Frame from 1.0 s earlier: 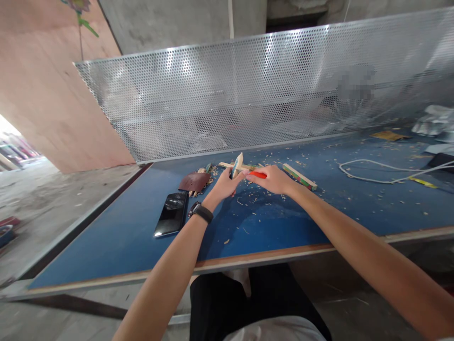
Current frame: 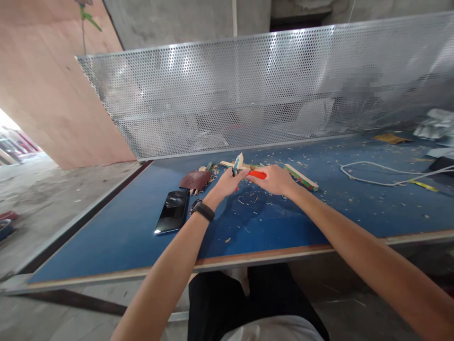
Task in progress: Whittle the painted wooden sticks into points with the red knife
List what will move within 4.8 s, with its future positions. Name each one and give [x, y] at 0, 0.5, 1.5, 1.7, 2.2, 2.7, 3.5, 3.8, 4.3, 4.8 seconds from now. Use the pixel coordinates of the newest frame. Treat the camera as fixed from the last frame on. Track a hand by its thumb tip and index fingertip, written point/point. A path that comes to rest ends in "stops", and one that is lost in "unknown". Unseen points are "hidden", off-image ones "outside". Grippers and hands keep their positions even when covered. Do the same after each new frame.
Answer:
right hand: [247, 177]/[252, 179] [248, 177]/[252, 184] [247, 176]/[252, 182] [248, 179]/[258, 187] [247, 176]/[252, 180] [247, 182]/[254, 189] [247, 175]/[251, 182] [247, 181]/[252, 187] [246, 181]/[249, 183] [246, 178]/[249, 181]

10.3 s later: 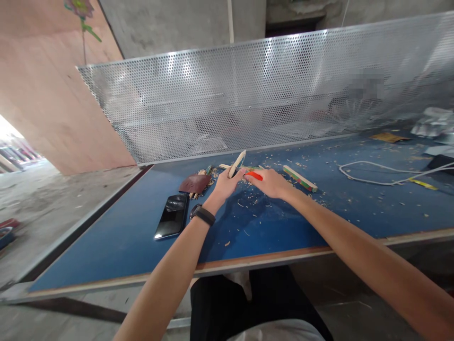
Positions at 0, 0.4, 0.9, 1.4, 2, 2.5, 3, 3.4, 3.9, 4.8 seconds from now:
right hand: [245, 176]/[246, 181] [246, 179]/[250, 186] [246, 176]/[249, 182] [246, 180]/[249, 184] [246, 173]/[252, 178] [247, 175]/[253, 183] [246, 178]/[249, 185] [246, 175]/[250, 181] [246, 179]/[249, 187] [247, 181]/[252, 188]

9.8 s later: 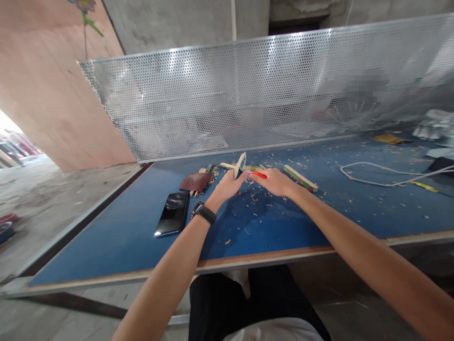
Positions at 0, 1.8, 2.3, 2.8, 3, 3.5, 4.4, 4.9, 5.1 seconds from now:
red utility knife: [260, 174] [258, 174] [260, 175] [255, 177] [262, 172] [257, 177] [264, 163] stops
right hand: [248, 177]/[252, 183] [247, 177]/[250, 183] [248, 175]/[255, 183] [245, 180]/[251, 187] [251, 172]/[258, 180] [245, 179]/[250, 186] [255, 162]/[260, 171] stops

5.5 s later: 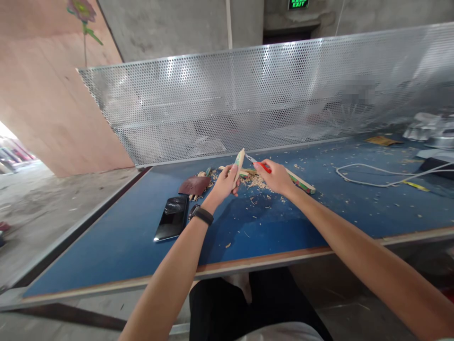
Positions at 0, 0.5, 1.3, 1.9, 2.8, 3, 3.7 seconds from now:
red utility knife: [265, 167] [260, 175] [258, 178] [272, 165] [258, 178] [259, 177] [257, 174]
left hand: [238, 166]/[240, 172] [232, 168]/[238, 174] [243, 182]/[241, 174] [244, 187]/[242, 180] [243, 183]/[241, 175] stops
right hand: [255, 165]/[259, 172] [249, 175]/[248, 179] [247, 180]/[248, 187] [259, 167]/[262, 170] [248, 179]/[248, 183] [248, 180]/[248, 179] [247, 175]/[249, 178]

